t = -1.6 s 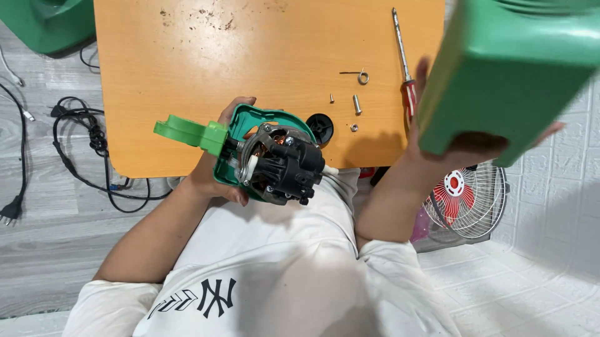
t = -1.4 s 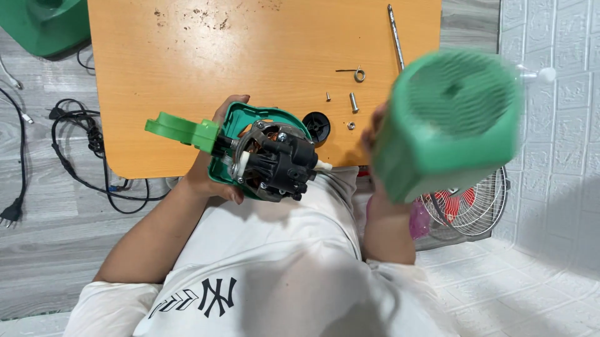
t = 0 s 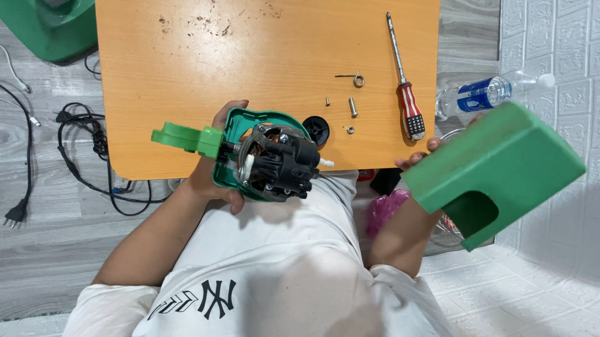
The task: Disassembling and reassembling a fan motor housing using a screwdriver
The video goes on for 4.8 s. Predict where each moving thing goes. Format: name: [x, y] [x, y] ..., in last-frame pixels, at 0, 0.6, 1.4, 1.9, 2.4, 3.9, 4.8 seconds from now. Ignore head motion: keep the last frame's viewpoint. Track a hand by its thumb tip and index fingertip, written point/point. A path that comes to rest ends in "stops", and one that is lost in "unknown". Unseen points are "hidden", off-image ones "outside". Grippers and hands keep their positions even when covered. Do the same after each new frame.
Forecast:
fan motor assembly with teal front plate and green bracket: [266, 159] [275, 161] [228, 146] [222, 141] [222, 142] [227, 143] [234, 171]
green vented motor cover: [495, 173] [476, 163] [315, 161] [310, 158] [309, 159] [312, 163] [306, 175]
left hand: [232, 209]/[240, 99] [241, 212]/[246, 105] [243, 219]/[246, 98] [243, 219]/[247, 96] [233, 216]/[245, 95] [227, 218]/[246, 95] [280, 180]/[245, 114]
right hand: [447, 175]/[441, 153] [398, 138]/[394, 125] [388, 148]/[383, 132] [388, 153]/[381, 135] [389, 160]/[379, 139] [376, 155]/[346, 119] [314, 255]/[372, 162]

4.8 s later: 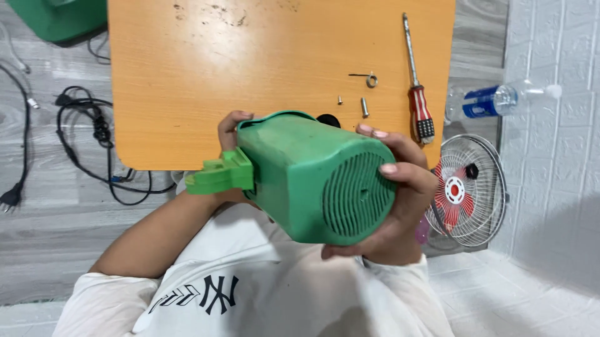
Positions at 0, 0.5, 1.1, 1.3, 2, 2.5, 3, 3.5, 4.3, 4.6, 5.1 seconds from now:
fan motor assembly with teal front plate and green bracket: [238, 168] [235, 152] [246, 147] [252, 144] [250, 157] [260, 154] [238, 166] [198, 150] [205, 134] [209, 135] [212, 137]
green vented motor cover: [317, 178] [304, 173] [308, 163] [314, 160] [306, 173] [317, 168] [306, 180] [279, 172] [275, 155] [284, 157] [279, 158]
left hand: [283, 180]/[252, 112] [288, 189]/[232, 162] [276, 175]/[242, 163] [274, 170]/[251, 161] [258, 191]/[252, 129] [257, 185]/[266, 105] [243, 169]/[242, 130] [213, 138]/[219, 128] [253, 191]/[218, 107] [251, 186]/[224, 109] [256, 184]/[228, 106]
right hand: [322, 258]/[386, 168] [312, 233]/[360, 169] [332, 208]/[371, 146] [337, 206]/[375, 148] [314, 228]/[348, 187] [324, 228]/[368, 148] [311, 239]/[370, 150] [303, 220]/[332, 189] [298, 200]/[304, 178] [304, 202]/[311, 183] [295, 209]/[307, 186]

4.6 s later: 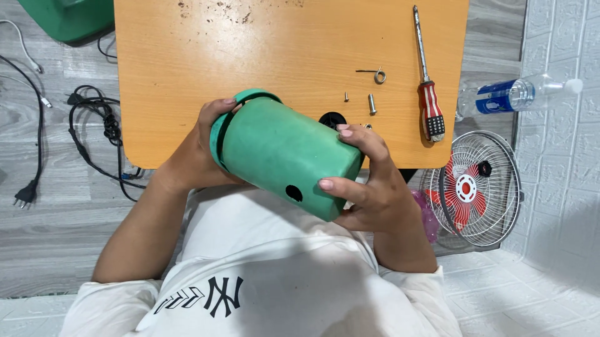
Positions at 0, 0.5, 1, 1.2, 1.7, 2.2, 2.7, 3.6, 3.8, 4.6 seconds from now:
fan motor assembly with teal front plate and green bracket: [217, 133] [219, 134] [217, 134] [218, 135] [221, 134] [216, 132] [214, 129] [209, 120] [201, 108] [190, 96]
green vented motor cover: [291, 157] [286, 158] [285, 155] [285, 154] [286, 153] [281, 146] [280, 146] [278, 140] [273, 120] [264, 108]
left hand: [258, 184]/[232, 107] [262, 182]/[236, 104] [263, 186]/[235, 104] [264, 184]/[237, 105] [266, 186]/[238, 105] [264, 187]/[230, 100] [268, 187]/[230, 100] [265, 175]/[217, 90] [266, 163]/[197, 79] [255, 147]/[183, 76]
right hand: [311, 202]/[318, 185] [301, 210]/[314, 187] [302, 200]/[312, 179] [304, 197]/[309, 177] [291, 211]/[312, 176] [287, 201]/[311, 163] [292, 219]/[316, 158] [294, 203]/[347, 137] [302, 189]/[362, 133] [379, 114]/[384, 104]

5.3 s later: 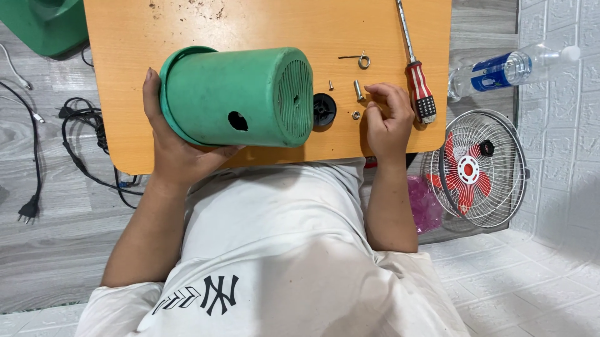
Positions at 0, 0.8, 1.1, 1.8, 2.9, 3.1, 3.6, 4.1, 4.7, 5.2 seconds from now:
green vented motor cover: [242, 97] [244, 101] [244, 99] [238, 58] [239, 102] [239, 103] [241, 106] [242, 108] [240, 106] [241, 113]
small silver screw: [331, 84] hidden hidden [348, 77] [346, 104] [323, 118] [302, 111] hidden hidden hidden
left hand: [244, 139]/[154, 80] [247, 144]/[159, 79] [245, 141]/[156, 79] [242, 118]/[164, 53] [237, 145]/[167, 100] [238, 146]/[166, 102] [242, 149]/[171, 103] [240, 149]/[177, 103] [240, 148]/[176, 104] [253, 156]/[177, 95]
right hand: [372, 104]/[368, 89] [328, 90]/[334, 86] [328, 88]/[334, 84] [347, 78]/[352, 75] [346, 105]/[363, 104] [323, 124]/[346, 125] [298, 113]/[330, 118] [298, 159]/[297, 144] [294, 157]/[304, 130] [306, 154]/[323, 116]

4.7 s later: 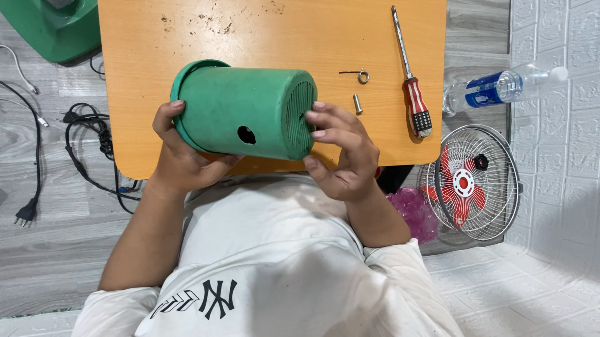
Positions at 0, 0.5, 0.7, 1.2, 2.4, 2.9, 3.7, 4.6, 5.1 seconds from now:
green vented motor cover: [247, 111] [249, 118] [252, 117] [245, 129] [239, 151] [244, 149] [250, 141] [252, 136] [254, 133]
screwdriver with stars-and-stripes handle: [411, 79] [411, 79] [411, 79] [408, 79] [431, 233] [417, 228] [414, 231] [413, 221] [424, 198]
left hand: [245, 152]/[188, 107] [258, 160]/[189, 99] [258, 157]/[192, 96] [245, 164]/[192, 107] [230, 159]/[173, 127] [225, 159]/[182, 129] [237, 157]/[193, 119] [240, 156]/[197, 113] [238, 156]/[197, 110]
right hand: [301, 161]/[311, 135] [311, 159]/[328, 122] [373, 120]/[395, 100] [401, 117]/[425, 112] [539, 285]/[554, 252] [522, 286]/[538, 259] [505, 317]/[481, 252] [503, 323]/[540, 279] [512, 267]/[582, 257]

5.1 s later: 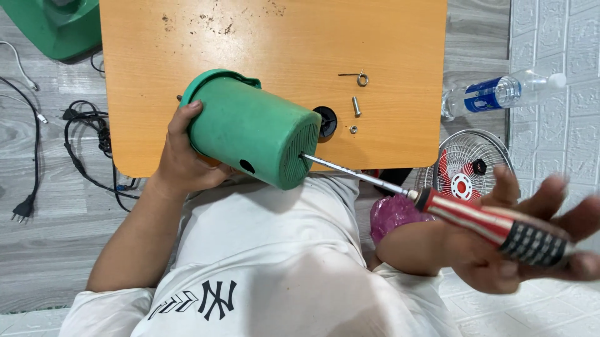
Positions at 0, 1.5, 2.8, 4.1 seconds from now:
green vented motor cover: [255, 131] [253, 115] [255, 116] [258, 119]
screwdriver with stars-and-stripes handle: [426, 199] [431, 172] [439, 161] [436, 175]
left hand: [239, 154]/[198, 107] [250, 145]/[193, 96] [246, 145]/[195, 101] [249, 148]/[189, 95]
right hand: [514, 271]/[587, 263] [519, 249]/[592, 214] [524, 204]/outside [536, 239]/[599, 221]

